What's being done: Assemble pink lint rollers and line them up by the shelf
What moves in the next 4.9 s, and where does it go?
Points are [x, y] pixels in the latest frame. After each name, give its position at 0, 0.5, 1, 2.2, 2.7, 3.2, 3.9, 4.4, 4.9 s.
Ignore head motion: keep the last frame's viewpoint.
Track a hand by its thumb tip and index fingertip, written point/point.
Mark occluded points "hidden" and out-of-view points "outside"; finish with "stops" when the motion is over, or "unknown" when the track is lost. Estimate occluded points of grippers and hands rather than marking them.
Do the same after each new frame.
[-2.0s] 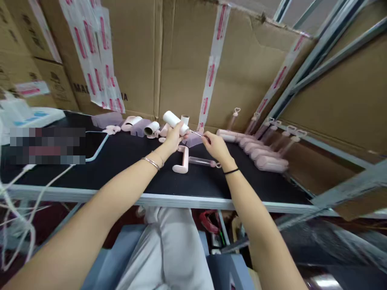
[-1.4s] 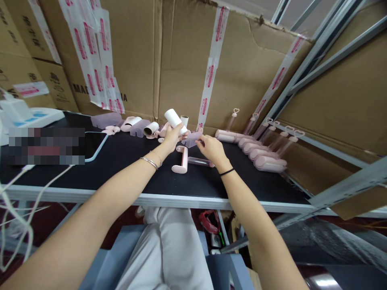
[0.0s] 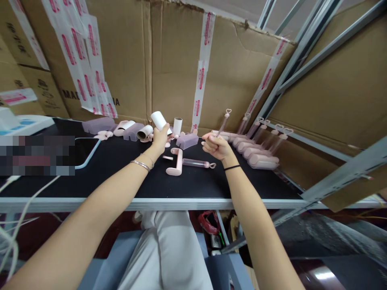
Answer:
white lint paper roll: [160, 122] [165, 123] [173, 122] [220, 155] stops
pink lint roller frame with handle: [180, 162] [180, 162] [180, 162] [191, 126] [167, 112] [179, 123] [180, 137] [176, 135] [183, 143]
small screwdriver: [207, 141] [215, 136] [213, 132] [228, 127] [195, 130] [195, 138] [190, 149] [187, 149] [195, 150]
left hand: [169, 124]/[166, 127] [174, 125]/[170, 126] [181, 129]/[176, 126] [185, 131]/[184, 139] [175, 125]/[173, 121] [181, 129]/[181, 137] [177, 145]/[176, 149] [175, 142]/[172, 146] [179, 152]/[177, 149]
right hand: [210, 136]/[201, 139] [205, 140]/[198, 137] [202, 136]/[199, 130] [224, 129]/[222, 136] [196, 135]/[196, 136] [196, 141]/[199, 145] [191, 149]/[194, 157] [188, 148]/[189, 156] [197, 151]/[201, 161]

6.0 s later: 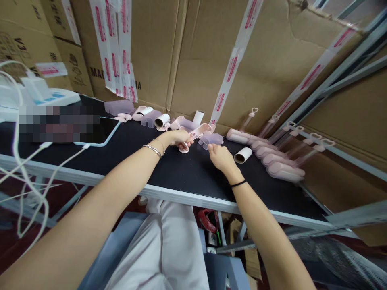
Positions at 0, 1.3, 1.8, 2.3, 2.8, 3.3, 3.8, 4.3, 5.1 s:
small screwdriver: [207, 145] [203, 145] [203, 145] [200, 147] [201, 145] [202, 147] [200, 145] [202, 146] [199, 143]
right hand: [209, 146]/[209, 152] [206, 146]/[204, 153] [206, 147]/[205, 153] [203, 148]/[205, 154] [203, 147]/[205, 152] [203, 149]/[204, 155] [203, 147]/[204, 153] [202, 145]/[201, 155] [202, 144]/[203, 151]

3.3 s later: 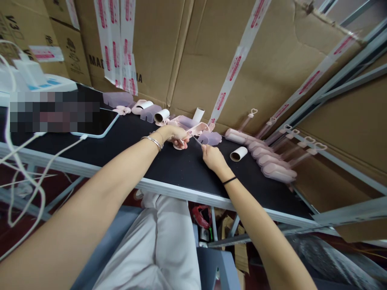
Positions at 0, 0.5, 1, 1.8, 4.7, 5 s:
left hand: [188, 143]/[187, 142] [187, 142]/[186, 141] [186, 143]/[186, 142] [191, 137]/[187, 139] [196, 133]/[191, 139] [197, 130]/[193, 138]
right hand: [202, 146]/[202, 152] [202, 144]/[203, 150] [201, 141]/[200, 152] [201, 141]/[201, 148] [203, 141]/[206, 145] [206, 141]/[209, 144]

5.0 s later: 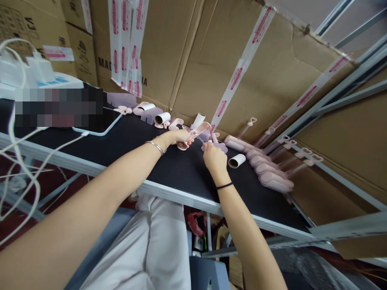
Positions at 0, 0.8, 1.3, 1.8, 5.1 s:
right hand: [205, 145]/[208, 148] [204, 146]/[206, 149] [204, 147]/[207, 152] [206, 146]/[208, 153] [200, 148]/[200, 156]

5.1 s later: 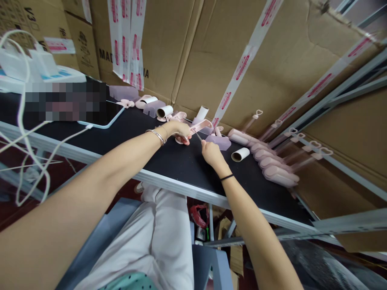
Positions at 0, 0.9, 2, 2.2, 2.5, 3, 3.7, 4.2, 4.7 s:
pink lint roller frame with handle: [198, 127] [202, 127] [210, 134] [209, 136] [209, 134] [205, 129] [216, 133] [223, 116] [211, 117]
small screwdriver: [201, 140] [206, 140] [212, 148] [214, 150] [213, 146] [218, 145] [238, 144] [239, 127] [240, 110]
left hand: [190, 138]/[190, 140] [192, 142]/[192, 142] [206, 147]/[201, 148] [206, 145]/[201, 148] [206, 144]/[201, 146] [200, 139]/[199, 141] [203, 128]/[204, 127] [215, 120]/[216, 100] [219, 134]/[212, 133]
right hand: [203, 141]/[203, 149] [208, 141]/[209, 149] [216, 149]/[218, 155] [215, 148]/[213, 158] [215, 147]/[214, 155] [219, 143]/[217, 153] [226, 139]/[239, 141] [228, 105]/[226, 105] [240, 114]/[228, 119]

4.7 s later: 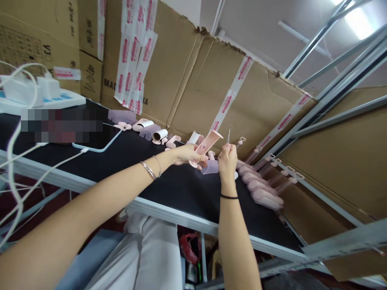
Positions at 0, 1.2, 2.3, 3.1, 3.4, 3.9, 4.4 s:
pink lint roller frame with handle: [205, 146] [198, 162] [197, 159] [199, 163] stops
small screwdriver: [229, 141] [206, 178] [200, 175] [206, 177] stops
left hand: [212, 161]/[206, 160] [200, 175]/[194, 176] [196, 171]/[192, 174] [195, 176]/[192, 175] stops
right hand: [229, 145]/[219, 147] [209, 178]/[209, 191] [203, 179]/[201, 187] [209, 180]/[212, 186] [210, 181]/[214, 187] stops

